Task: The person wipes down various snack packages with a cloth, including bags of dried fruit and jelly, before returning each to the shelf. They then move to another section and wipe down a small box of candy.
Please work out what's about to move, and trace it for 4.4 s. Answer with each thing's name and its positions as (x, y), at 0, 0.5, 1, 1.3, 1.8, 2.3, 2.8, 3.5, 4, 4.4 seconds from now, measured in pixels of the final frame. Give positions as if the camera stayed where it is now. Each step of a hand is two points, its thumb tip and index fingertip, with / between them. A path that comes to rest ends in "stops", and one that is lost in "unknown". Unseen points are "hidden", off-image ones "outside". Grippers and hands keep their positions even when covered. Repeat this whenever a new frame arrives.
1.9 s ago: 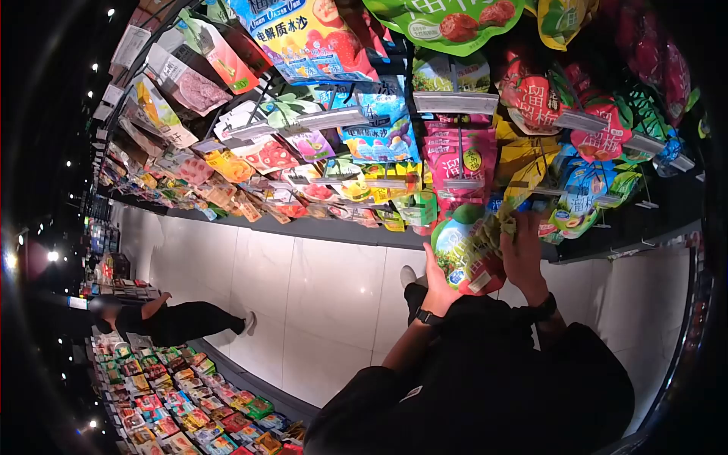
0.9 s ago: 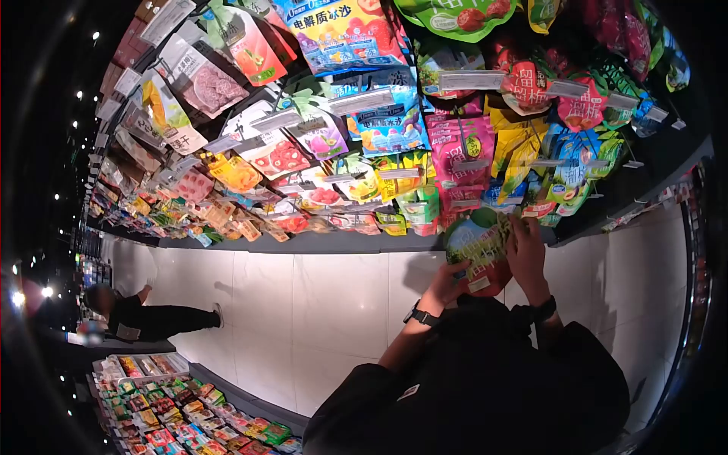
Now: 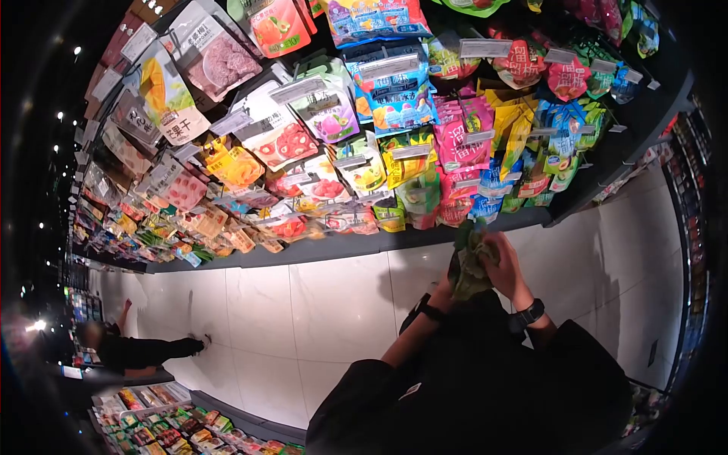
yellow-green cloth: (475, 264) (461, 262) (493, 233) (476, 272) (507, 244) (525, 155) (516, 116) (519, 111) (542, 116) (543, 123)
green and red landscape-print snack pouch: (462, 253) (455, 248) (461, 256) (467, 252) (478, 218) (489, 145) (473, 88) (463, 70) (459, 64) (459, 64)
left hand: (473, 254)/(482, 240) (448, 248)/(468, 234) (455, 253)/(466, 241) (464, 244)/(475, 228) (481, 227)/(452, 197) (481, 139)/(474, 132) (466, 77)/(456, 74) (458, 72)/(446, 68) (514, 91)/(497, 70) (530, 81)/(521, 72)
right hand: (486, 255)/(490, 241) (455, 266)/(455, 241) (485, 251)/(489, 229) (483, 252)/(482, 240) (506, 217)/(506, 215) (521, 129)/(521, 126) (512, 95)/(513, 94) (518, 97)/(519, 93) (545, 100)/(550, 89) (544, 103)/(544, 93)

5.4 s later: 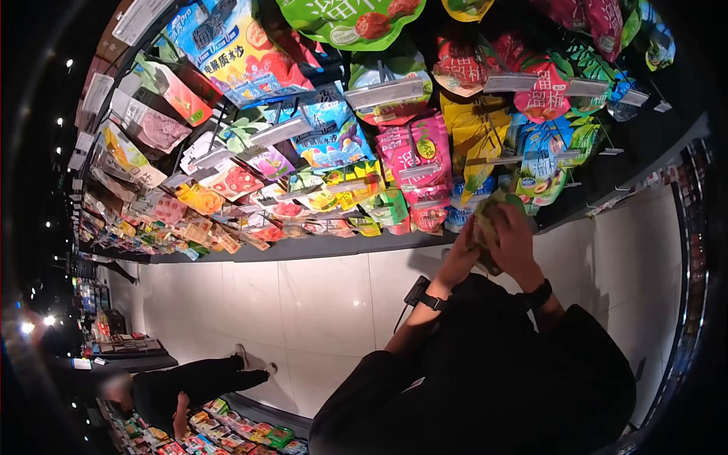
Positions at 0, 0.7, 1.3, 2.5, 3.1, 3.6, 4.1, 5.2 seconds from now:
yellow-green cloth: (489, 222) (494, 273) (497, 282) (476, 269) (502, 270) (541, 193) (532, 153) (535, 171)
red plum snack pouch: (480, 231) (470, 261) (484, 271) (460, 266) (489, 225) (506, 169) (488, 114) (470, 71)
left hand: (489, 249)/(480, 215) (461, 274)/(454, 252) (475, 276)/(482, 259) (467, 280)/(477, 266) (497, 257)/(504, 225) (493, 179)/(477, 153) (487, 115)/(474, 94) (475, 81)/(447, 65)
right hand: (494, 231)/(495, 209) (503, 265)/(507, 245) (510, 267)/(517, 258) (484, 290)/(489, 264) (515, 242)/(509, 236) (537, 167)/(538, 170) (536, 135)/(535, 135) (542, 161)/(541, 160)

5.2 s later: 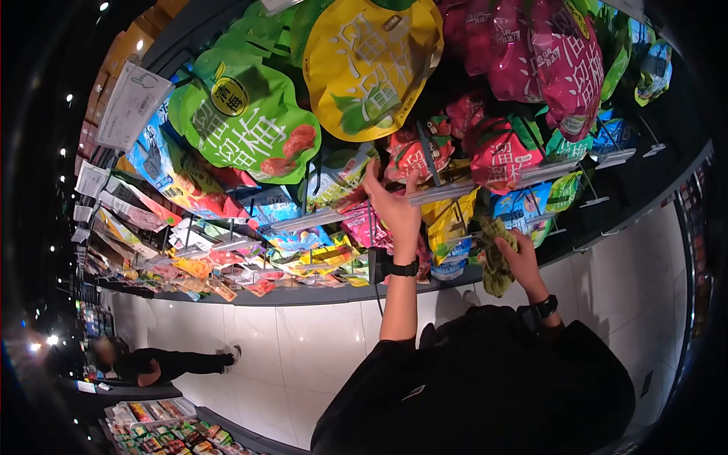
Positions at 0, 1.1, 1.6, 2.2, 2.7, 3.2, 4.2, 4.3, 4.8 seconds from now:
yellow-green cloth: (494, 253) (553, 245) (544, 238) (512, 317) (516, 312) (514, 338) (483, 330) (471, 342) (499, 312)
pink plum snack pouch: (504, 157) (528, 202) (524, 273) (497, 289) (486, 333) (483, 330) (467, 333) (465, 319) (468, 329)
left hand: (417, 174)/(384, 162) (529, 217)/(521, 200) (526, 278)/(526, 261) (475, 295)/(497, 290) (473, 341)/(484, 322) (461, 326)/(470, 313) (478, 352)/(484, 332) (465, 339)/(478, 322) (478, 348)/(489, 322)
right hand: (501, 241)/(501, 239) (565, 219)/(562, 220) (538, 257)/(541, 238) (495, 346)/(489, 335) (509, 327)/(513, 307) (525, 331)/(528, 314) (470, 345)/(467, 330) (460, 363)/(452, 350) (487, 332)/(492, 311)

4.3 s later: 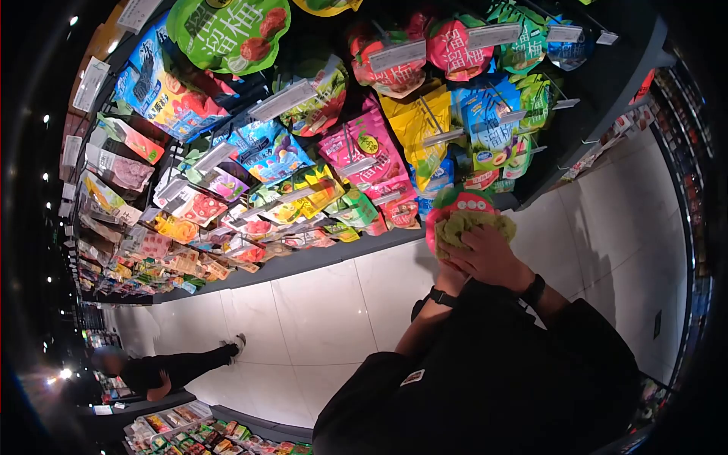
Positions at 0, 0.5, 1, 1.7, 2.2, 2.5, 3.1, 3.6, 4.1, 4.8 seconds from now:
yellow-green cloth: (469, 230) (491, 191) (494, 212) (542, 161) (543, 126) (542, 128) (539, 131) (555, 125) (566, 100) (602, 121)
pink plum snack pouch: (458, 222) (464, 232) (478, 228) (510, 138) (479, 67) (485, 75) (482, 76) (467, 51) stops
teal plum snack pouch: (520, 40) (520, 40) (520, 40) (520, 40) (520, 40) (520, 40) (520, 40) (520, 40) (522, 39) (568, 84)
left hand: (463, 237)/(473, 219) (479, 243)/(484, 217) (482, 237)/(481, 207) (505, 138)/(495, 123) (481, 65)/(465, 56) (482, 72)/(466, 67) (473, 73)/(460, 63) (495, 82)/(474, 65) (526, 56)/(519, 50) (557, 86)/(548, 73)
right hand: (463, 258)/(450, 240) (484, 216)/(483, 190) (494, 219)/(488, 197) (540, 126)/(538, 125) (546, 105)/(542, 106) (544, 109)/(540, 109) (542, 113)/(538, 114) (557, 108)/(555, 108) (570, 84)/(566, 84) (610, 94)/(599, 90)

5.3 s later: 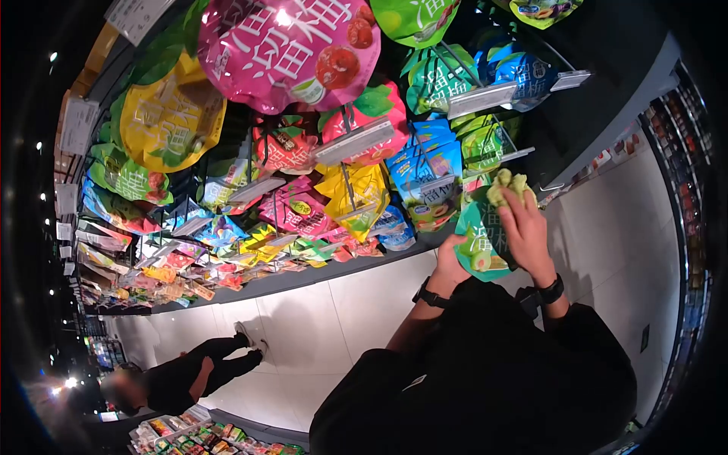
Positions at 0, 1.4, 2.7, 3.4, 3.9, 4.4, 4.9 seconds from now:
yellow-green cloth: (507, 189) (467, 268) (492, 214) (471, 228) (466, 250) (486, 291) (516, 217)
teal plum snack pouch: (483, 237) (442, 257) (469, 240) (466, 257) (445, 247) (476, 232) (473, 154)
left hand: (463, 230)/(482, 220) (430, 269)/(447, 255) (460, 231)/(482, 214) (458, 236)/(472, 217) (457, 240)/(474, 223) (471, 223)/(453, 201) (455, 132)/(447, 132)
right hand: (510, 211)/(512, 192) (446, 287)/(441, 268) (491, 240)/(488, 217) (473, 250)/(466, 232) (462, 274)/(455, 252) (490, 262)/(494, 236) (525, 200)/(527, 187)

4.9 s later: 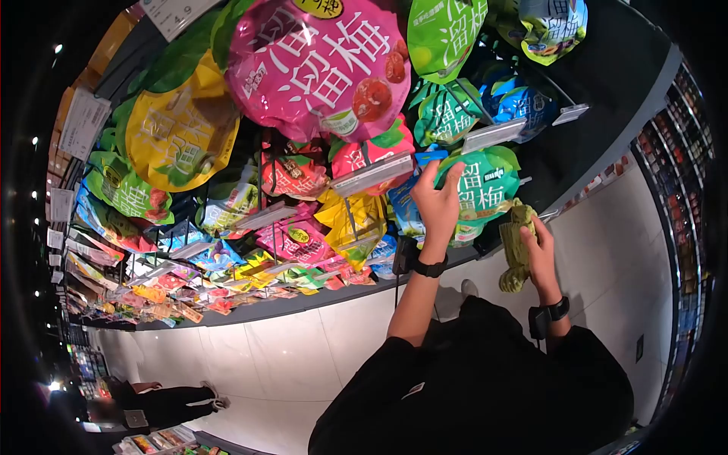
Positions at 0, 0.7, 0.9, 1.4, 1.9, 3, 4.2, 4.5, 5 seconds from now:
yellow-green cloth: (516, 245) (529, 231) (532, 234) (549, 226) (554, 229) (577, 221) (535, 304) (519, 333) (511, 350)
teal plum snack pouch: (479, 187) (456, 128) (449, 120) stops
blue plum snack pouch: (521, 110) (521, 110) (521, 110) (518, 104) (510, 106) (540, 262) (498, 331) (493, 315) (496, 324)
left hand: (465, 166)/(457, 166) (454, 121)/(444, 122) (455, 122)/(434, 112) (516, 129)/(503, 118) (532, 130)/(521, 124) (531, 260)/(529, 247) (480, 330)/(498, 320) (477, 323)/(495, 313) (487, 321)/(496, 310)
right hand: (526, 229)/(527, 216) (531, 215)/(527, 206) (535, 218)/(531, 210) (552, 213)/(546, 206) (558, 217)/(552, 210) (582, 234)/(584, 213) (527, 324)/(527, 306) (500, 349)/(494, 337) (520, 338)/(521, 321)

